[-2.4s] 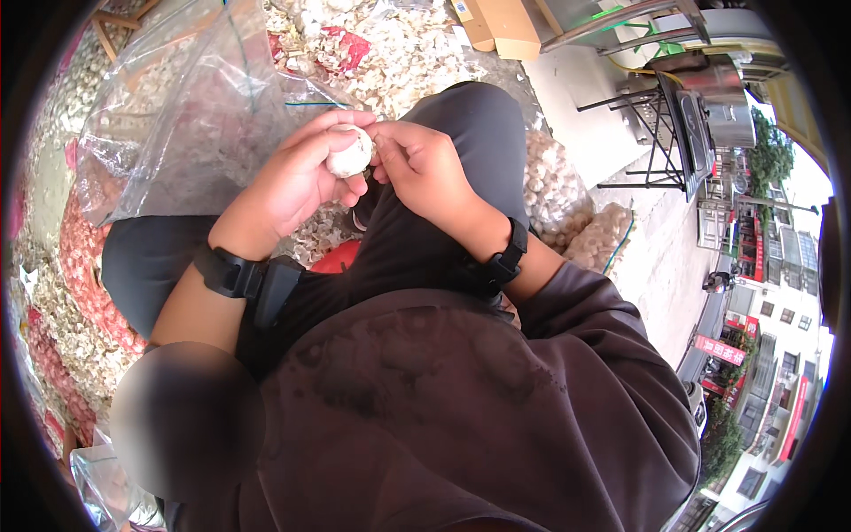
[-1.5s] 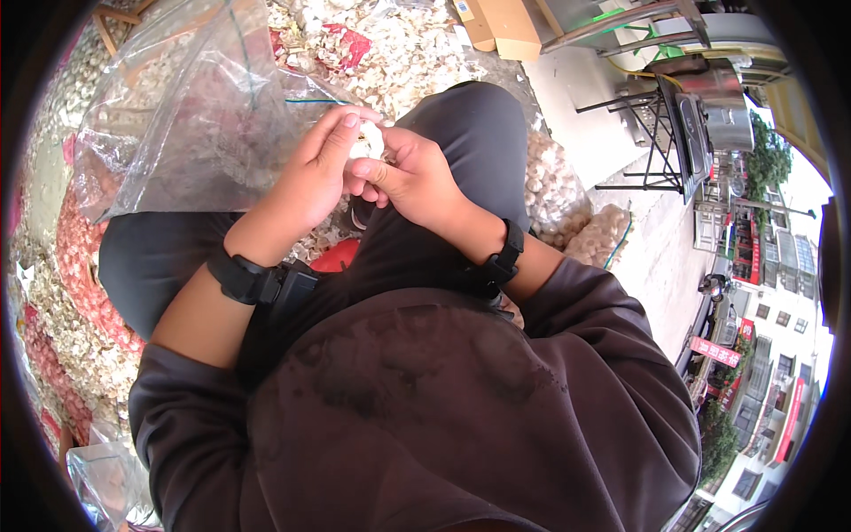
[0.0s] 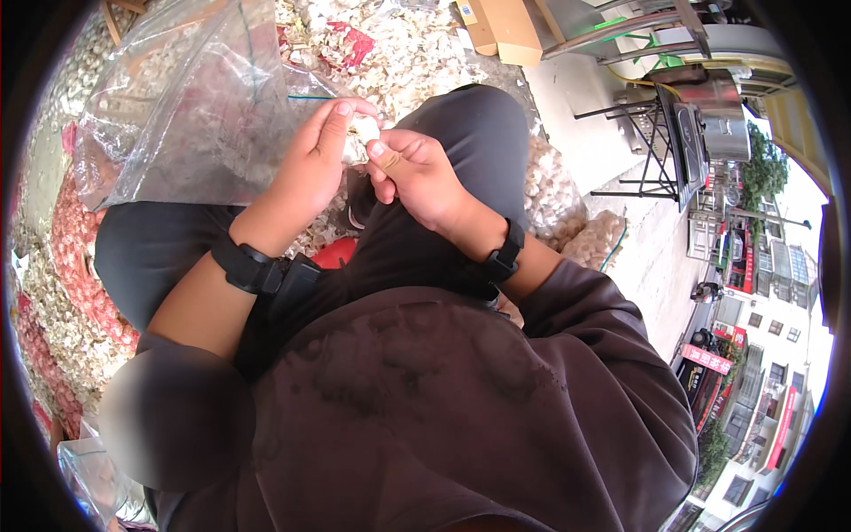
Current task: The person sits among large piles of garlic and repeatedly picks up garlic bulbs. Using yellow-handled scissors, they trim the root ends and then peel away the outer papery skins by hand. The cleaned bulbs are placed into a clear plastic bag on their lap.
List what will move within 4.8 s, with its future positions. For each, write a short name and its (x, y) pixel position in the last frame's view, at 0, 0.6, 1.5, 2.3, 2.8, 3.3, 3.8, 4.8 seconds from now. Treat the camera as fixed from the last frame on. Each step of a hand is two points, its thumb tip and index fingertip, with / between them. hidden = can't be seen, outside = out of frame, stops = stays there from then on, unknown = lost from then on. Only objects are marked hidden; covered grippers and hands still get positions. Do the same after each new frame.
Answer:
white garlic bulb: (359, 138) (357, 140) (360, 146) (333, 139) (345, 153) (353, 155) hidden hidden
left hand: (343, 102)/(371, 114) (349, 103)/(373, 116) (377, 136)/(379, 136) (337, 108)/(347, 123) (350, 116)/(353, 135) (365, 125)/(360, 146) (370, 124)/(362, 136) (240, 164)/(212, 172)
right hand: (372, 140)/(361, 162) (356, 167)/(355, 183) (347, 178)/(348, 160) (349, 170)/(352, 154) (353, 169)/(359, 157) (356, 170)/(361, 167) (364, 166)/(368, 164) (375, 158)/(359, 152)

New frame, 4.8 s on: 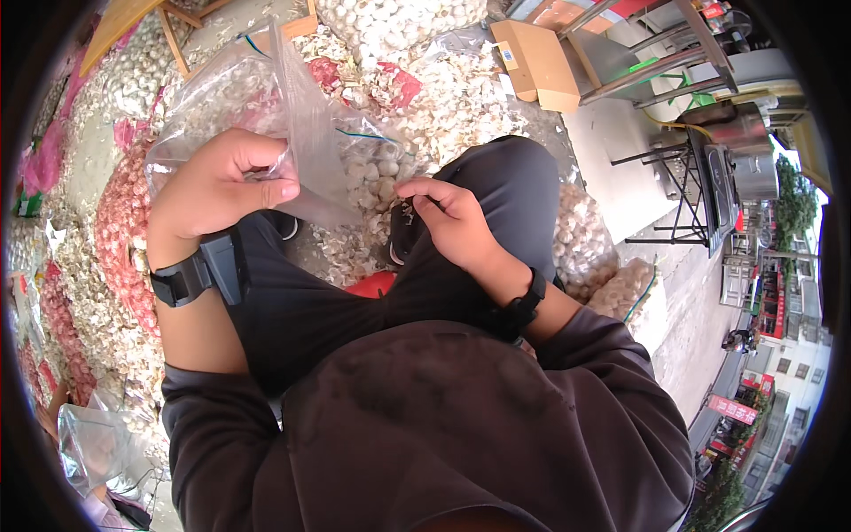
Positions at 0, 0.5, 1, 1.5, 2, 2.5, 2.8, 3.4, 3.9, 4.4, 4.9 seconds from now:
clear plastic bag: (259, 126) (342, 205) (303, 223) (331, 241) (298, 222) (270, 229) (266, 228) (290, 232) (309, 236) (322, 244) (340, 247)
yellow and orange-handled scissors: hidden hidden hidden hidden hidden hidden hidden hidden (535, 330) (511, 316) hidden
left hand: (300, 197)/(274, 200) (416, 332)/(422, 304) (199, 196)/(194, 176) (123, 186)/(136, 166) (96, 180)/(122, 157) (145, 230)/(150, 218) (141, 228)/(142, 207) (146, 221)/(149, 207) (141, 227)/(147, 206) (132, 224)/(150, 206) (148, 228)/(170, 228)
right hand: (417, 201)/(403, 194) (563, 194)/(559, 186) (506, 291)/(516, 284) (486, 289)/(495, 282) (491, 297)/(497, 286) (496, 311)/(524, 253) (505, 312)/(527, 263) (501, 310)/(524, 260) (510, 309)/(524, 262) (507, 288)/(497, 275) (481, 308)/(479, 298)

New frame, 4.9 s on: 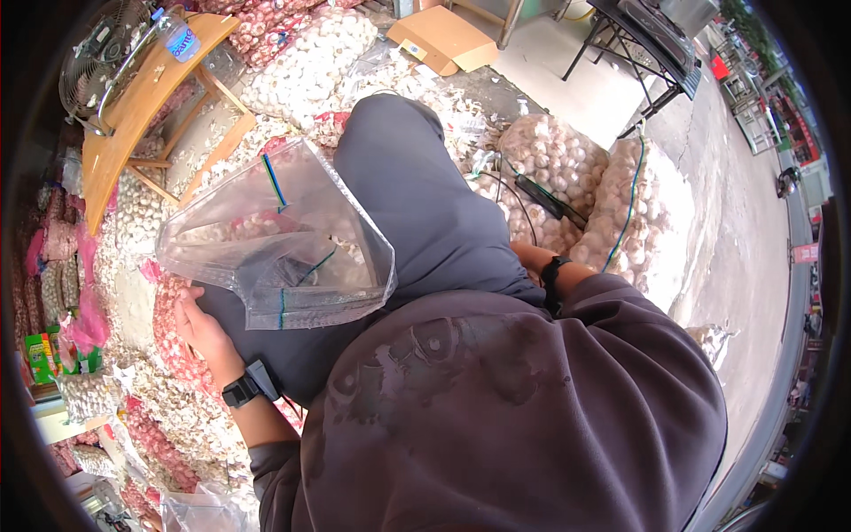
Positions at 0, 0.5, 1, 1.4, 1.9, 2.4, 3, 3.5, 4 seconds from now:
yellow and orange-handled scissors: hidden hidden hidden hidden hidden (532, 232) (534, 210) (523, 199) (520, 206)
garlic bulb with loose papery skin: hidden hidden hidden hidden hidden hidden (223, 359) (224, 386) (220, 391)
left hand: (183, 293)/(199, 291) (191, 297)/(202, 297) (195, 294)/(204, 292) (212, 351)/(217, 348) (279, 368)/(282, 365) (237, 342)/(232, 347) (222, 348)/(226, 351) (212, 400)/(209, 379) (211, 391)/(216, 381)
right hand: (500, 265)/(496, 258) (502, 256)/(495, 250) (504, 248)/(502, 242) (502, 238)/(501, 236) (519, 230)/(517, 223) (526, 241)/(523, 222) (531, 220)/(524, 200) (524, 213)/(517, 194) (520, 219)/(514, 201)

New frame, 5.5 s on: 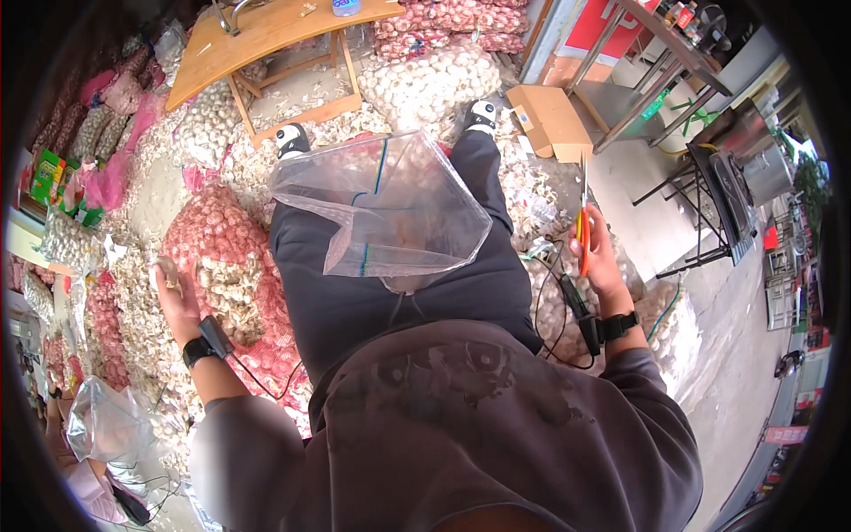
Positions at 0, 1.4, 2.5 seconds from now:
yellow and orange-handled scissors: (582, 223) (397, 149) (577, 193)
garlic bulb with loose papery skin: (168, 274) (359, 131) (361, 142)
left hand: (157, 269)/(164, 263) (352, 121)/(362, 122) (360, 136)/(363, 130)
right hand: (566, 242)/(584, 204) (390, 173)/(396, 131) (576, 202)/(587, 185)

